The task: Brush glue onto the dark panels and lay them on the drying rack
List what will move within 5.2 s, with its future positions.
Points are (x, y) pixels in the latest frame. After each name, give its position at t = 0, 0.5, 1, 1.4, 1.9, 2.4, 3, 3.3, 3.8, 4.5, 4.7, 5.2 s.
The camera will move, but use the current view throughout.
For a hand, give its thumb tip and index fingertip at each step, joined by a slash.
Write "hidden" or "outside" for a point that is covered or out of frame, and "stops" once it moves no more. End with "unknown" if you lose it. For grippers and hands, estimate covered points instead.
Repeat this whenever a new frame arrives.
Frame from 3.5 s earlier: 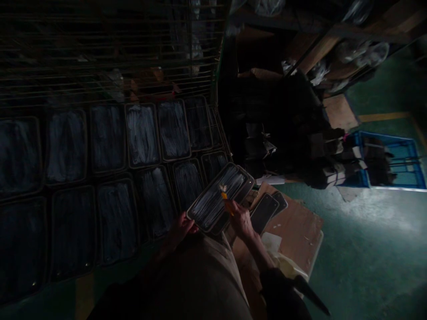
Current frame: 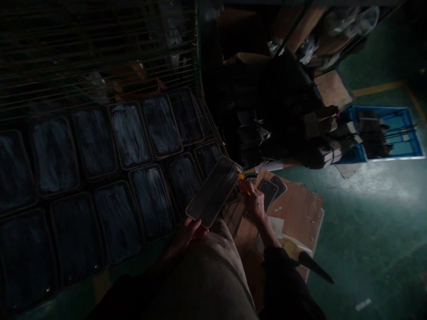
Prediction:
orange-handled glue brush: (243, 180) (228, 204) (218, 221) (240, 179) (208, 226) (209, 214) (217, 196) (240, 175) (224, 184) (215, 213) (236, 186) (213, 223)
left hand: (204, 219)/(201, 219) (203, 219)/(202, 220) (205, 218)/(202, 220) (201, 217)/(196, 217) (197, 213)/(196, 218) (198, 215)/(195, 214) (197, 215)/(194, 211) (198, 216)/(194, 210) (199, 216)/(192, 208) (198, 216)/(194, 209) stops
right hand: (244, 189)/(239, 183) (233, 213)/(225, 206) (224, 222)/(219, 220) (240, 185)/(237, 180) (211, 231)/(205, 226) (214, 213)/(211, 213) (222, 197)/(220, 196) (242, 177)/(241, 174) (229, 187)/(223, 183) (219, 214)/(213, 212) (236, 191)/(233, 187) (216, 231)/(209, 226)

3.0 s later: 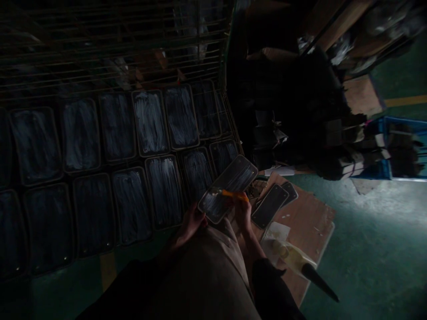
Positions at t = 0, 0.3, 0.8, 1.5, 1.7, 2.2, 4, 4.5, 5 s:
orange-handled glue brush: (230, 195) (256, 176) (239, 183) (227, 211) (250, 187) (223, 221) (305, 187) (294, 188) (288, 214)
dark rounded panel: (228, 188) (225, 190) (225, 191) (226, 190) (225, 189) (226, 188) hidden (206, 117) (206, 117)
right hand: (235, 196)/(233, 195) (258, 179)/(257, 176) (244, 188)/(238, 183) (230, 213)/(225, 210) (251, 192)/(247, 188) (226, 230)/(219, 224) (304, 188)/(302, 187) (298, 193)/(294, 190) (290, 219)/(287, 215)

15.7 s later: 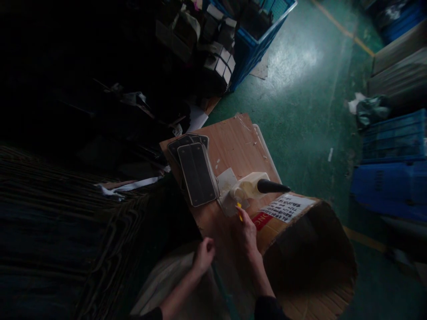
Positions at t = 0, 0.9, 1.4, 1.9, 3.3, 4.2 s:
orange-handled glue brush: (240, 212) (247, 218) (210, 169) (201, 153) (194, 170) (187, 167)
right hand: (239, 220)/(236, 208) (251, 219)/(249, 217) (212, 175)/(210, 170) (203, 159)/(199, 156) (198, 176)/(194, 175) (191, 173)/(187, 171)

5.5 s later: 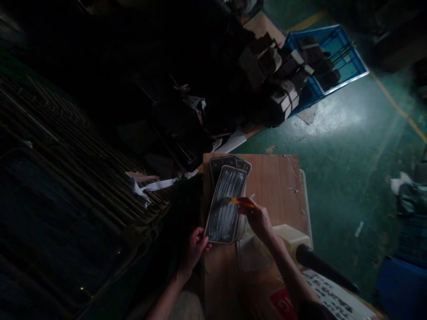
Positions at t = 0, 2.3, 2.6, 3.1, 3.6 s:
orange-handled glue brush: (240, 203) (256, 275) (252, 250) (246, 186) (240, 247)
dark rounded panel: (225, 204) outside stops
left hand: (211, 235)/(206, 234) outside outside (216, 235)/(208, 236) (219, 232)/(208, 237)
right hand: (243, 206)/(238, 203) (254, 301)/(253, 272) (254, 261)/(248, 246) (248, 195)/(243, 189) (247, 262)/(237, 255)

